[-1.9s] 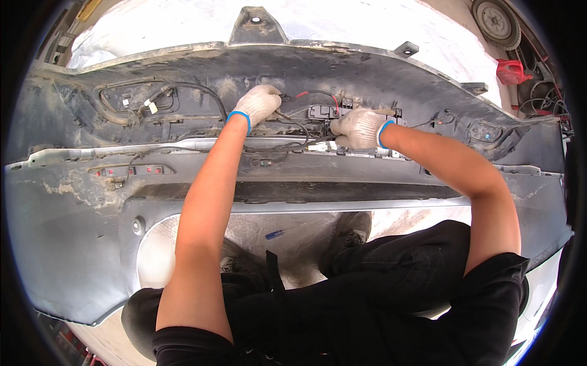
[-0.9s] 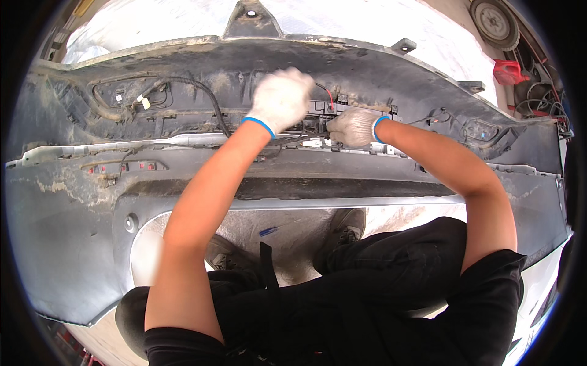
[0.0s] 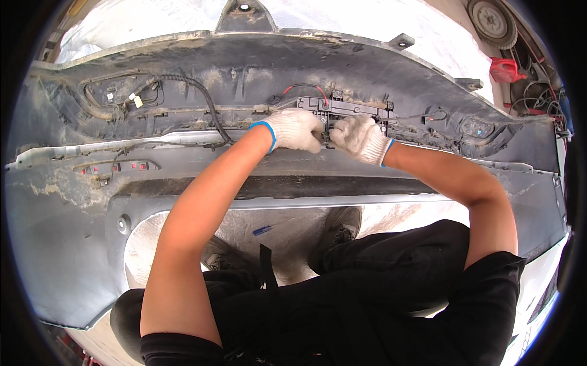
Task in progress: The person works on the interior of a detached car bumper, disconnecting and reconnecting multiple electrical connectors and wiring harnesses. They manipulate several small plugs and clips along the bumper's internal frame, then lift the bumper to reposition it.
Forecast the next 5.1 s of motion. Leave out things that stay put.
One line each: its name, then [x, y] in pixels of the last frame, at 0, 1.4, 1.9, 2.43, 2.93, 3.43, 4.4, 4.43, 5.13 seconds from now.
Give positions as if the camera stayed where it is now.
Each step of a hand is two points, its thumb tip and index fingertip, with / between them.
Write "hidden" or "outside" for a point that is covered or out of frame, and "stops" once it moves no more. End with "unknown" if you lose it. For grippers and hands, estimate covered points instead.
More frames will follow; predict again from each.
black wiring harness: [327, 134] [327, 129] [326, 135] [327, 135] [328, 136] [329, 134] [341, 132] stops
short red and black lead with plug: [301, 85] [301, 85] [301, 85] [301, 85] [301, 85] [301, 85] [305, 91] [303, 90] [285, 87]
left hand: [314, 149]/[311, 139] [310, 120]/[305, 119] [311, 135]/[310, 131] [314, 138]/[312, 131] [316, 138]/[313, 132] [318, 132]/[315, 125] [277, 94]/[284, 95] [273, 95]/[280, 95] [259, 97]/[256, 90]
right hand: [335, 144]/[340, 137] [346, 150]/[340, 134] [325, 178]/[324, 151] [324, 177]/[324, 151] [334, 150]/[333, 146] [334, 146]/[332, 144] [374, 117]/[376, 117] [365, 114]/[367, 115] [385, 93]/[378, 93]

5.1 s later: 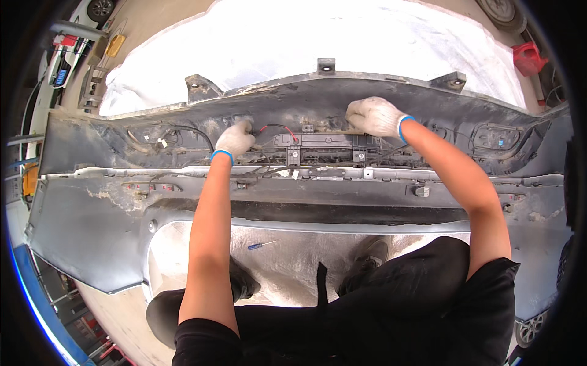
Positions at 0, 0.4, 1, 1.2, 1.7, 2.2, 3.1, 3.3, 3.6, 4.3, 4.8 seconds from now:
black wiring harness: [330, 157] [375, 156] [377, 158] [376, 160] [376, 162] [375, 167] [403, 150] [402, 148] [414, 163] [417, 168] [417, 169]
left hand: [248, 138]/[249, 131] [296, 136]/[295, 128] [355, 168]/[355, 161] [354, 165]/[354, 159] [358, 169]/[356, 163] [356, 172]/[354, 166] [395, 156]/[395, 150] [390, 154]/[390, 147] [391, 166]/[394, 156] [390, 207]/[392, 197] [397, 202]/[395, 194]
right hand: [352, 118]/[351, 119] [389, 151]/[382, 145] [394, 167]/[390, 162] [395, 168]/[391, 163] [393, 170]/[390, 166] [391, 162]/[392, 160] [440, 138]/[441, 139] [444, 139]/[442, 143] [455, 174]/[450, 179] [443, 182]/[437, 181] [432, 186]/[432, 189]

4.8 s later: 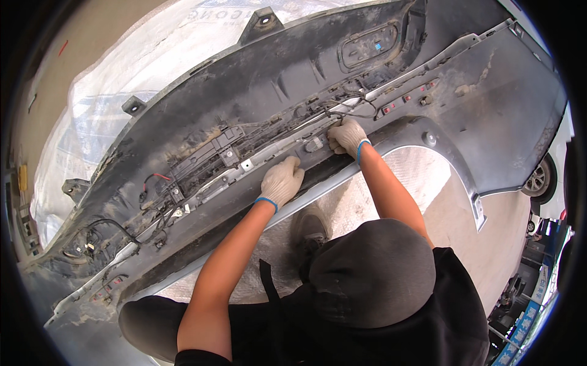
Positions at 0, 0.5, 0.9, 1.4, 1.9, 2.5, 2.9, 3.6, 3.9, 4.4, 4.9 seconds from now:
black wiring harness: [303, 127] [310, 123] [308, 124] [310, 124] [310, 124] [317, 120] [312, 126] [311, 128] [311, 130] [313, 134] [312, 123]
left hand: [299, 170]/[295, 163] [309, 155]/[301, 160] [307, 150]/[309, 164] stops
right hand: [328, 132]/[331, 135] [323, 133]/[328, 139] [322, 135]/[327, 142] [325, 141]/[326, 146] [325, 142]/[325, 149] [345, 113]/[347, 106] [335, 124]/[334, 121] [334, 125]/[330, 117] [336, 126]/[331, 120] [343, 128]/[335, 121] [343, 101]/[334, 93]

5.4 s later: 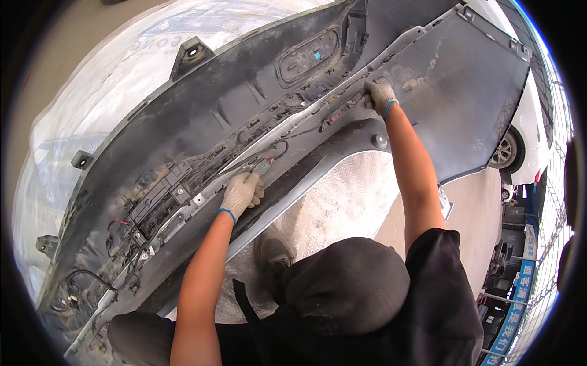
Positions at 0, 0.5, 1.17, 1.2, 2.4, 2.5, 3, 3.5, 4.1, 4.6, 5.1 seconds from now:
black wiring harness: [271, 145] [272, 146] [271, 148] [273, 148] [274, 147] [275, 143] [285, 141] [280, 139] stops
left hand: [257, 175]/[260, 186] [256, 175]/[260, 186] [257, 175]/[260, 187] [257, 176]/[260, 187] [234, 221]/[236, 217] [251, 213]/[252, 206] [331, 151]/[331, 131] [359, 118]/[356, 113] [348, 113]/[341, 113] [352, 115]/[344, 113] [353, 113]/[347, 113]
right hand: [364, 83]/[364, 90] [372, 93]/[375, 96] [369, 85]/[372, 86] [369, 86]/[372, 87] [342, 108]/[337, 118] [343, 105]/[340, 115] [359, 115]/[352, 111] [371, 106]/[368, 101] stops

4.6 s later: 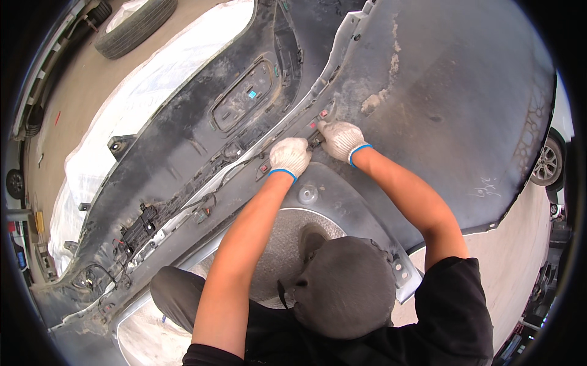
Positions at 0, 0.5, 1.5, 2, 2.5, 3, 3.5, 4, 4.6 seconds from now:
left hand: [308, 153]/[301, 150] [308, 150]/[303, 150] [311, 151]/[302, 149] [312, 150]/[303, 150] [303, 154]/[298, 155] [307, 150]/[304, 152] [308, 152]/[303, 153] [248, 168]/[245, 162] [257, 151]/[256, 145]
right hand: [326, 139]/[325, 131] [328, 137]/[325, 131] [325, 141]/[320, 132] [323, 141]/[320, 135] [326, 140]/[321, 133] [323, 141]/[317, 132] [323, 140]/[316, 131] [281, 148]/[281, 142] [269, 141]/[272, 137]

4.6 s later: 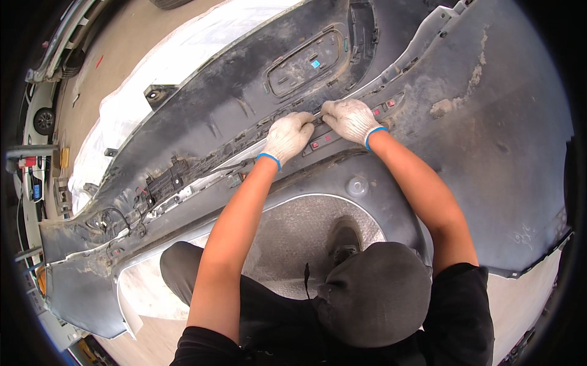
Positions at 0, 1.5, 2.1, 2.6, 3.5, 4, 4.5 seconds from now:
black wiring harness: [249, 159] [258, 168] [244, 175] [242, 175] [223, 164] [232, 155] [232, 155]
left hand: [309, 125]/[309, 118] [322, 128]/[316, 122] [318, 128]/[311, 123] [319, 128]/[313, 125] [308, 126]/[305, 119] [270, 162]/[263, 138] [211, 182]/[206, 161]
right hand: [324, 117]/[328, 114] [333, 121]/[331, 119] [329, 122]/[328, 119] [331, 125]/[326, 123] [319, 122]/[320, 120] [320, 124]/[313, 117] [324, 126]/[328, 119]

